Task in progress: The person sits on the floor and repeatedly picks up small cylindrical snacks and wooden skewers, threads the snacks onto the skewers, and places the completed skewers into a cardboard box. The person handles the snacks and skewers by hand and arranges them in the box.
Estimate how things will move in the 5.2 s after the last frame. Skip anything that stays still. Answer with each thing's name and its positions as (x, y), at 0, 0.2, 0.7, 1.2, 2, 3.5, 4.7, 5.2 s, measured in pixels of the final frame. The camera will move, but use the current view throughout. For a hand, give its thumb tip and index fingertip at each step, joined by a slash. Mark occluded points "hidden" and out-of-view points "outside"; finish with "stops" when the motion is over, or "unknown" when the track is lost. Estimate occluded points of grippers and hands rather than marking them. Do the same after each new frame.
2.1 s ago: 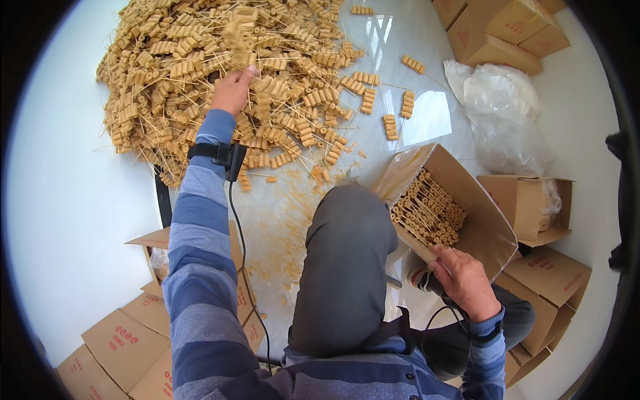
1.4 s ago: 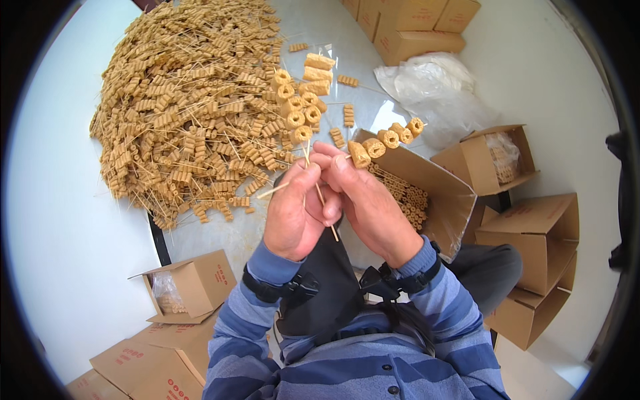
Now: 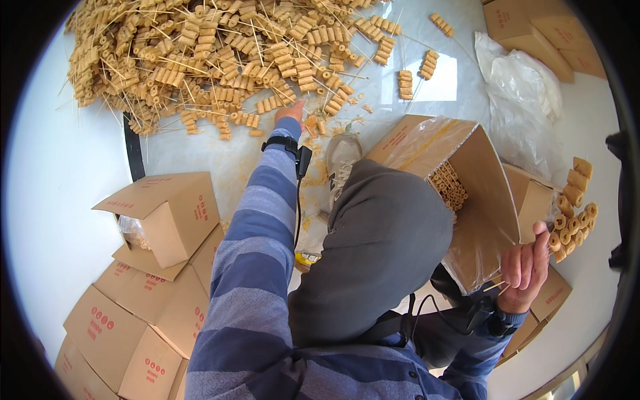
bunch of snack skewers: (573, 210) (567, 205) (569, 265) (529, 300) (524, 352) (469, 385) (467, 383) (460, 373)
small handful of snack skewers: (275, 100) (277, 98) (244, 47) (557, 276) hidden hidden hidden hidden
open plastic-lined cardboard box: (450, 195) (449, 193) (489, 378) stops
left hand: (301, 100)/(299, 114) (302, 103)/(303, 112) (278, 68)/(290, 75) (452, 339)/(446, 330) outside/(500, 326) outside/(509, 358) outside/(491, 373) outside/(472, 370)
right hand: (547, 235)/(535, 222) (540, 231)/(527, 219) (533, 278)/(509, 270) (495, 325)/(456, 300) (484, 372)/(450, 370) (434, 397)/(395, 392) (439, 389)/(411, 377) (443, 379)/(414, 361)

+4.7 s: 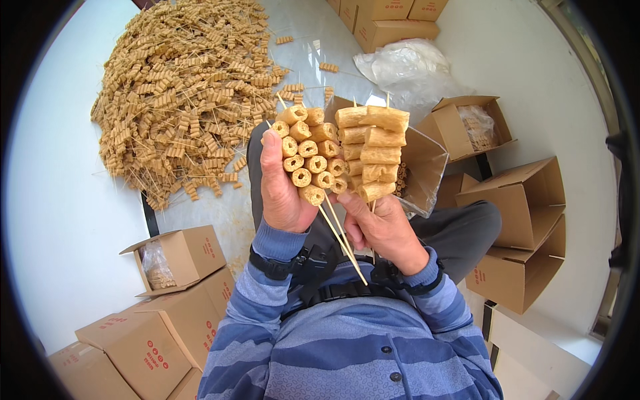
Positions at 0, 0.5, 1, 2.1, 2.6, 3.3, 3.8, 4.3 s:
bunch of snack skewers: (340, 153) (335, 156) (298, 161) (325, 172) (302, 177) (310, 177) (312, 174) (322, 176)
left hand: (262, 135)/(308, 114) (262, 136)/(313, 131) (254, 137)/(307, 131) (275, 165)/(321, 147) (271, 168)/(310, 145) (268, 172)/(311, 141) (267, 172)/(319, 140) (302, 184)/(331, 152)
right hand: (346, 190)/(331, 208) (351, 189)/(333, 204) (383, 168)/(373, 180) (344, 197)/(342, 230) (362, 193)/(367, 200) (342, 203)/(356, 199) (350, 210)/(360, 207) (307, 229)/(357, 145)

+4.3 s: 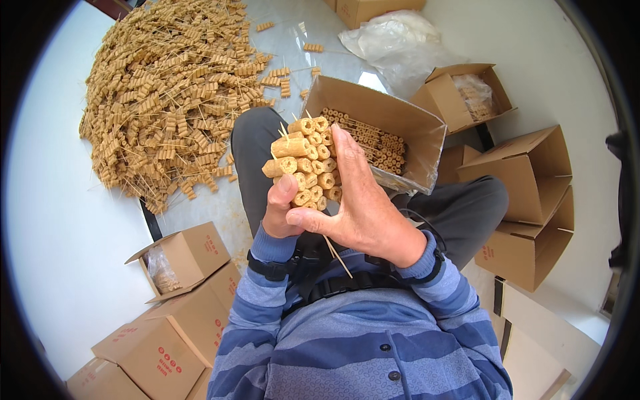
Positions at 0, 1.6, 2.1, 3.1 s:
bunch of snack skewers: (305, 163) (400, 144) (395, 154) (392, 157)
open plastic-lined cardboard box: (376, 135) (391, 129) (374, 139) (378, 135)
left hand: (282, 175)/(315, 136) (385, 156)/(404, 131) (392, 153)/(406, 140) (385, 154)/(399, 140)
right hand: (294, 223)/(340, 125) (387, 187)/(389, 171) (385, 200)/(386, 195) (389, 193)/(389, 189)

